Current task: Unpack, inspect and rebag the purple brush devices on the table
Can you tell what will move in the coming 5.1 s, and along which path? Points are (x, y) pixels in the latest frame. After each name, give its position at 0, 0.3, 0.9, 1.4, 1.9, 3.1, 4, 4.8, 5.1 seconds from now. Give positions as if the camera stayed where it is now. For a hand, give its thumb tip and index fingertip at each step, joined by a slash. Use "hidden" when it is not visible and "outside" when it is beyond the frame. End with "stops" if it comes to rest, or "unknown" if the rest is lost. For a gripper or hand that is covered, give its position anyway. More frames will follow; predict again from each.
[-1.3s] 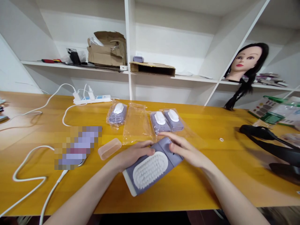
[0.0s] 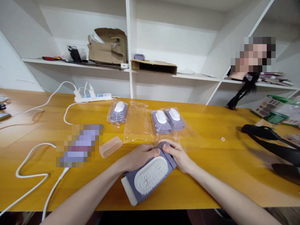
purple brush device body: (149, 174) (149, 172) (160, 141) (146, 134) (148, 140) (141, 135) (132, 129) (147, 146) (151, 149)
purple end cap: (169, 154) (168, 154) (181, 145) (167, 145) (165, 152) (156, 152) (161, 158) (163, 154) (163, 154)
white lint roller: (129, 191) (131, 189) (139, 138) (125, 121) (131, 123) (127, 122) (115, 113) (144, 122) (148, 124)
white oval brush head: (151, 174) (152, 171) (163, 137) (150, 127) (153, 135) (142, 129) (132, 122) (148, 143) (152, 148)
left hand: (160, 149)/(161, 157) (160, 146)/(163, 154) (142, 128)/(148, 122) (140, 128)/(139, 119) (139, 131)/(145, 125) (125, 123)/(139, 121) (112, 116)/(127, 112) (142, 127)/(155, 131) (145, 130)/(157, 135)
right hand: (162, 146)/(160, 146) (160, 143)/(159, 145) (175, 129)/(168, 133) (158, 160)/(166, 129) (149, 163)/(158, 134) (148, 163)/(155, 137) (150, 164)/(157, 139) (154, 165)/(160, 130) (152, 168)/(162, 127)

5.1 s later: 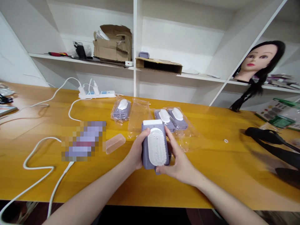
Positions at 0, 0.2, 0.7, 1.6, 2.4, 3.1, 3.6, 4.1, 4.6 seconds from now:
purple brush device body: (155, 148) (154, 146) (147, 161) (153, 177) (154, 177) (155, 181) (150, 165) (133, 128) (132, 127)
white lint roller: (152, 122) (152, 121) (164, 138) (174, 155) (172, 149) (177, 156) (183, 138) (162, 158) (145, 152)
white oval brush head: (157, 146) (156, 146) (147, 162) (152, 176) (154, 175) (155, 180) (147, 161) (124, 124) (126, 124)
left hand: (149, 128)/(161, 134) (149, 128)/(159, 133) (154, 136)/(156, 143) (165, 150)/(168, 153) (167, 147)/(166, 155) (166, 151)/(171, 155) (157, 133)/(157, 145) (121, 113)/(130, 111) (120, 112)/(129, 114)
right hand: (156, 167)/(166, 126) (155, 165)/(166, 126) (179, 140)/(171, 126) (167, 144)/(164, 149) (170, 148)/(169, 148) (170, 146)/(171, 149) (184, 127)/(182, 134) (159, 153)/(159, 147) (144, 156)/(142, 147)

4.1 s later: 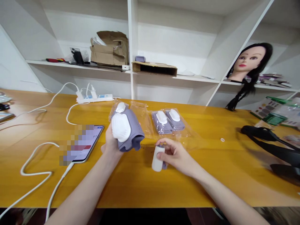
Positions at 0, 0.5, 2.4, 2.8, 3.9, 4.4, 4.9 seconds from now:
purple brush device body: (130, 130) (129, 129) hidden (145, 136) (143, 137) (146, 129) (157, 130)
white lint roller: (158, 158) (143, 154) hidden hidden hidden (143, 150) (143, 150)
white oval brush head: (121, 127) (123, 127) hidden (146, 133) (152, 129) (149, 120) (157, 117)
right hand: (156, 154)/(156, 148) (141, 157)/(140, 148) (158, 138)/(153, 136) (150, 148)/(151, 125) (161, 127)/(155, 138) (159, 133)/(157, 124) (169, 123)/(164, 131)

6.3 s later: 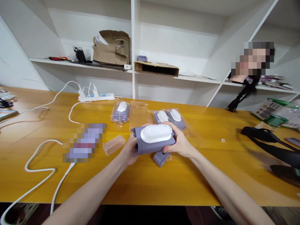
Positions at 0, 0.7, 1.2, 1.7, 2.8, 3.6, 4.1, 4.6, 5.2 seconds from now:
purple brush device body: (154, 139) (159, 145) (159, 149) (155, 142) (152, 141) (128, 123) (133, 125) (140, 126) (150, 128)
white oval brush head: (157, 133) (163, 139) (164, 146) (163, 137) (159, 143) (166, 132) (156, 136) (155, 142) (155, 142)
left hand: (148, 136)/(153, 123) (156, 141)/(159, 128) (156, 140)/(159, 133) (149, 133)/(154, 127) (147, 132)/(151, 126) (121, 122)/(120, 116) (123, 122)/(124, 117) unknown
right hand: (162, 151)/(161, 125) (169, 160)/(164, 127) (165, 166)/(163, 132) (167, 148)/(163, 131) (165, 147)/(160, 136) (167, 134)/(166, 131) (157, 137)/(158, 135) (160, 135)/(159, 121) (158, 139)/(161, 116)

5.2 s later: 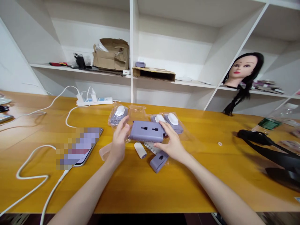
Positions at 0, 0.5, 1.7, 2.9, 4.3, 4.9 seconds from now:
purple brush device body: (147, 132) (139, 125) (135, 134) stops
purple end cap: (159, 161) (159, 161) (171, 163) (162, 149) (164, 150) (165, 150)
white oval brush head: (152, 148) (152, 148) (159, 148) (149, 139) (148, 138) (149, 140)
purple brush device with clear cap: (159, 121) (159, 121) (159, 121) (165, 125) (164, 124) (150, 135)
clear plastic bag: (160, 122) (160, 122) (160, 122) (169, 129) (168, 128) (154, 136)
left hand: (130, 125)/(132, 116) (136, 135)/(131, 119) (161, 159)/(163, 143) (159, 155)/(161, 146) (159, 151)/(163, 148) (130, 120)/(139, 121)
right hand: (155, 143)/(158, 120) (161, 134)/(163, 117) (171, 138)/(163, 126) (176, 125)/(173, 125) (177, 124)/(174, 125) (175, 140)/(169, 141)

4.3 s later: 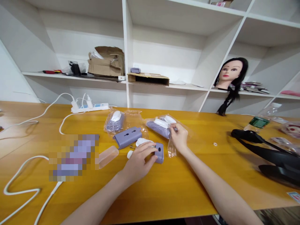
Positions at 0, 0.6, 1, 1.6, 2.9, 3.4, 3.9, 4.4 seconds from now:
purple brush device with clear cap: (159, 128) (144, 139) (134, 126) (136, 130) (155, 123) (158, 124) (199, 109) (175, 119)
clear plastic bag: (163, 131) (147, 141) (149, 127) (148, 130) (163, 128) (158, 126) (153, 124) (148, 123)
left hand: (155, 155)/(159, 151) (125, 125)/(134, 126) (117, 126)/(121, 121) (121, 127)/(120, 117) (141, 123)/(144, 126) (139, 118)/(139, 121) unknown
right hand: (172, 127)/(169, 128) (169, 143)/(163, 144) (202, 115)/(194, 118) (187, 124)/(184, 129) (169, 127)/(169, 127) (170, 129)/(172, 128) (214, 115)/(213, 116) (190, 119)/(190, 120)

